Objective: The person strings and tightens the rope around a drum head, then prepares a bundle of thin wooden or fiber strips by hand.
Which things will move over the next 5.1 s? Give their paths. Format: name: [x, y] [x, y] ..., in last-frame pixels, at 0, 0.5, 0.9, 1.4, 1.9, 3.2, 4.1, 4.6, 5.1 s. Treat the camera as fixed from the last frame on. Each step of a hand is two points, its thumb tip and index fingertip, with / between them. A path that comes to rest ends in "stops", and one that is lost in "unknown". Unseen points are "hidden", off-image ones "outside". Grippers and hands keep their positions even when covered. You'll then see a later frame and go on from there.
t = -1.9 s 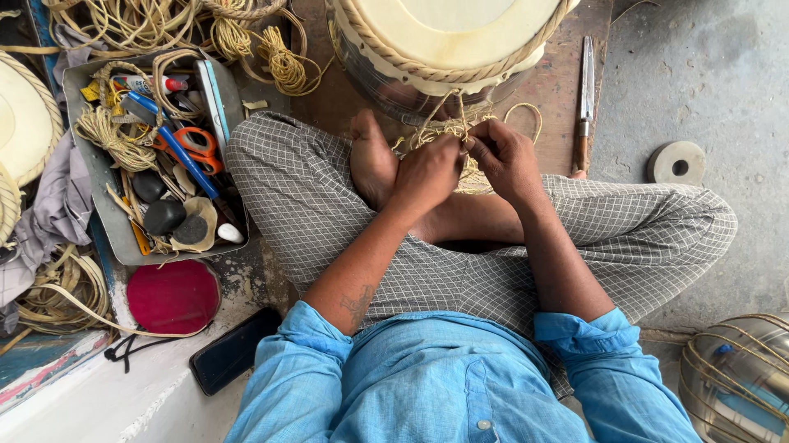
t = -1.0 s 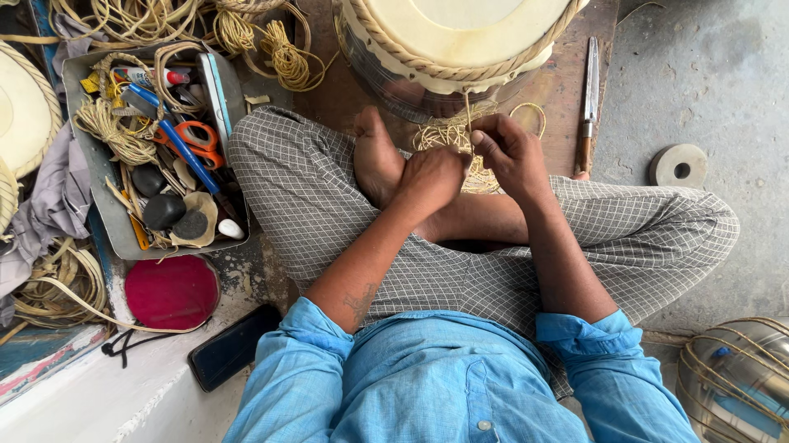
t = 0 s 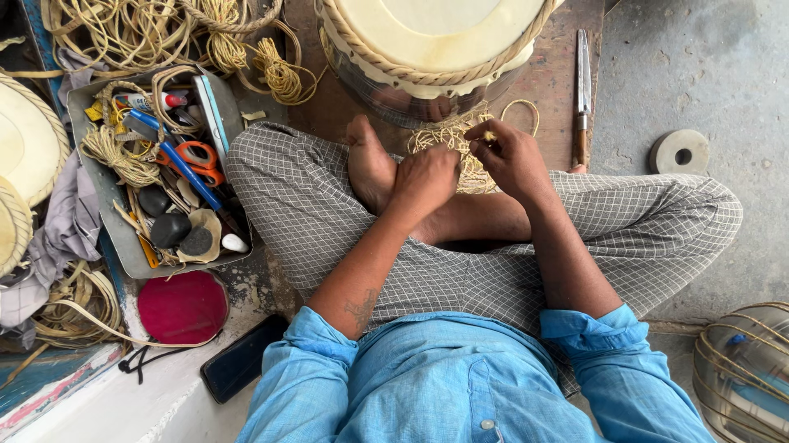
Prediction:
steel drum with cream skin head: [429, 43] [429, 43] outside outside outside outside outside outside [584, 4]
long pale yellow lacing cord: [462, 148] [467, 148] [478, 149] [491, 155] [507, 160] [487, 152] [483, 161] [488, 168] [488, 188]
small thin rawhide ring: hidden hidden hidden hidden hidden [550, 76] [550, 76] [550, 76] [493, 123]
left hand: [452, 160]/[447, 165] [436, 142]/[429, 129] [449, 83]/[460, 42] outside outside outside outside outside [527, 23]/outside
right hand: [473, 146]/[474, 136] [483, 145]/[483, 139] [478, 156]/[482, 152] [508, 132]/[505, 125] [520, 113]/[527, 84] [489, 114]/[488, 106] [485, 121]/[487, 114] [494, 133]/[495, 112] [471, 113]/[493, 61]

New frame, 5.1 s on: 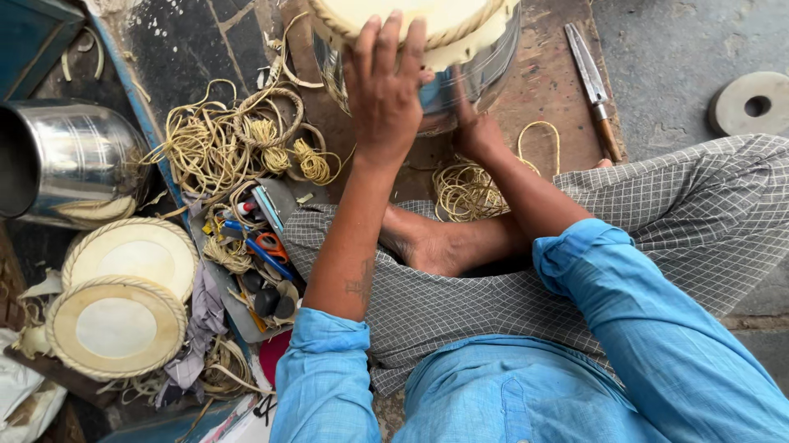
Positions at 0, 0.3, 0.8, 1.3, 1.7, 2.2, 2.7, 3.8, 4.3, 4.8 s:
steel drum with cream skin head: [419, 43] [357, 85] [348, 117] [406, 68] [376, 110] stops
long pale yellow lacing cord: [471, 191] [471, 191] [471, 191] [471, 191] [473, 190] [438, 212] [452, 201] [458, 201] [460, 184] [477, 197]
small thin rawhide ring: [429, 147] [424, 170] [397, 190] stops
left hand: [422, 61]/[416, 17] [379, 94]/[350, 54] [446, 107]/[433, 72] [363, 142]/[355, 125] [356, 180]/[355, 179] [347, 269]/[354, 271] [370, 226]/[358, 223] [499, 269]/[493, 268] [495, 248]/[491, 242] [479, 249]/[480, 246]
right hand: [457, 133]/[457, 83] [458, 149]/[440, 128] [441, 158]/[431, 127] [449, 152]/[454, 97] [465, 170]/[464, 148] [434, 205]/[435, 191] [477, 245]/[465, 260] [553, 263]/[511, 228] [580, 293]/[528, 260] [532, 296]/[490, 277]

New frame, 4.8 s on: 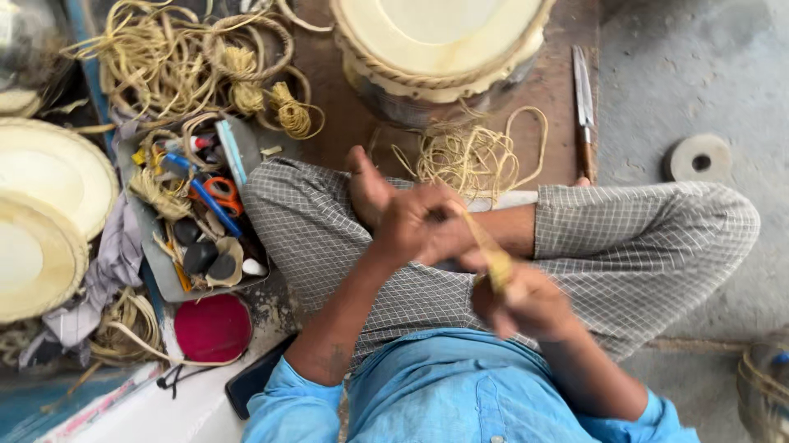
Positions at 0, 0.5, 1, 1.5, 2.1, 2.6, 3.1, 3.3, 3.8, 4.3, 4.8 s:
long pale yellow lacing cord: [472, 170] [459, 167] [451, 169] [470, 171] [487, 172] [463, 205] [498, 171] [479, 172] [515, 192] [495, 171] [594, 187]
left hand: [463, 224]/[465, 221] [462, 222]/[454, 221] [442, 208]/[435, 205] [478, 238]/[472, 225] [493, 246]/[487, 239] [458, 201]/[449, 194] [488, 251]/[480, 240] [479, 249]/[460, 236] [486, 217]/[488, 206] [484, 239]/[468, 223] [487, 204]/[484, 199]
right hand: [521, 268]/[480, 248] [507, 268]/[472, 257] [473, 259]/[446, 224] [499, 206]/[496, 159] [525, 191]/[518, 137] [482, 249]/[448, 226] [517, 183]/[519, 124] [488, 204]/[484, 159] [567, 227]/[518, 187] [499, 198]/[494, 152] [634, 214]/[566, 172]

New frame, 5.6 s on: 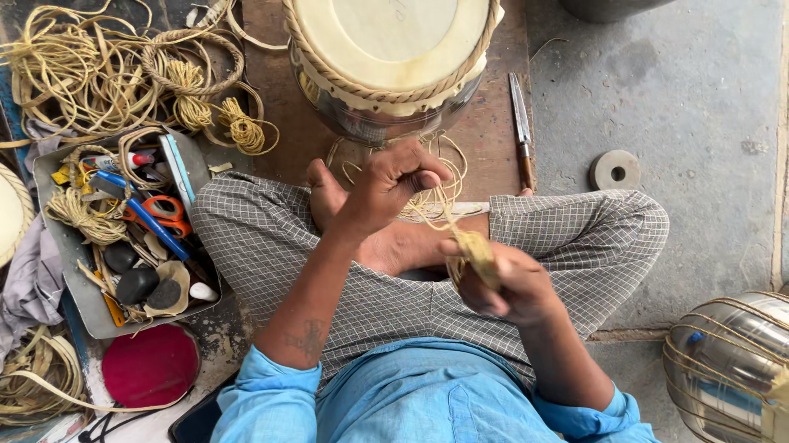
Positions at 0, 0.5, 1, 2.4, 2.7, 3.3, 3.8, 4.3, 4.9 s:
long pale yellow lacing cord: [475, 256] [546, 151] [493, 235] [453, 250] [520, 180] [511, 215] [451, 255] [530, 165] [541, 182]
left hand: [439, 181]/[441, 176] [472, 264]/[463, 251] [454, 211]/[449, 212] [448, 208]/[440, 200] [463, 244]/[459, 237] [461, 237]/[457, 232] [436, 205]/[427, 199] [444, 257]/[444, 250] [454, 260]/[439, 259]
right hand: [505, 261]/[448, 244] [528, 179]/[539, 120] [535, 252]/[475, 210] [473, 259]/[437, 243] [546, 206]/[508, 150] [550, 244]/[501, 191] [472, 274]/[436, 258] [505, 191]/[521, 154] [595, 197]/[548, 152]

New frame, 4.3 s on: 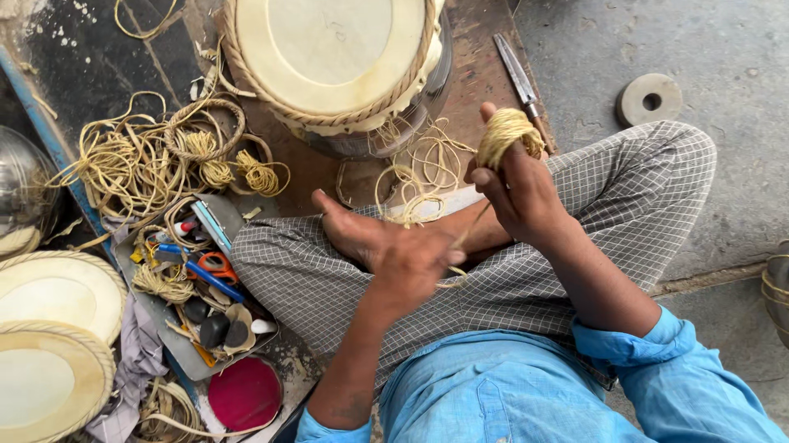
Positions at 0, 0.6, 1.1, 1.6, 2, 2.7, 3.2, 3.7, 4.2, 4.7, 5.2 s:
long pale yellow lacing cord: [508, 138] [524, 152] [461, 252] [529, 185] [497, 182] [519, 145] [484, 224] [450, 226] [514, 153] [479, 230] [446, 243]
left hand: [456, 253]/[454, 246] [469, 253]/[458, 254] [384, 191]/[372, 188] [468, 256]/[469, 255] [419, 241]/[418, 244] [427, 266]/[424, 264] [436, 227]/[444, 217] [432, 248]/[427, 242] [478, 274]/[474, 264] [448, 236]/[450, 234] [426, 242]/[421, 237]
right hand: [481, 177]/[488, 133] [567, 158]/[506, 125] [471, 277]/[456, 263] [580, 192]/[517, 167] [488, 218]/[482, 198] [491, 184]/[506, 130] [521, 235]/[457, 210] [457, 258]/[436, 221] [494, 192]/[487, 155] [517, 243]/[460, 221] [455, 265]/[439, 261]

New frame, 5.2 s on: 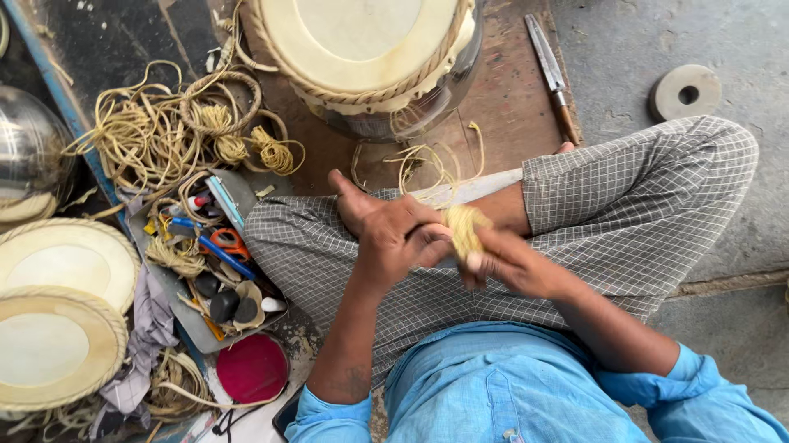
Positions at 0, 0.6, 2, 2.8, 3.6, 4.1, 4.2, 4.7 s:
long pale yellow lacing cord: [466, 231] [516, 176] [492, 225] [470, 264] [497, 239] [478, 199] [453, 218] [479, 201]
left hand: [445, 230]/[440, 224] [471, 249]/[470, 240] [459, 237]/[459, 231] [434, 227]/[430, 221] [460, 218]/[467, 218] [436, 216]/[441, 211] [424, 200]/[416, 185] [487, 228]/[456, 194]
right hand: [473, 254]/[456, 249] [503, 212]/[498, 199] [495, 257]/[479, 219] [500, 276]/[458, 267] [538, 243]/[472, 222] [473, 229]/[466, 211] [462, 236]/[445, 219] [481, 194]/[462, 185]

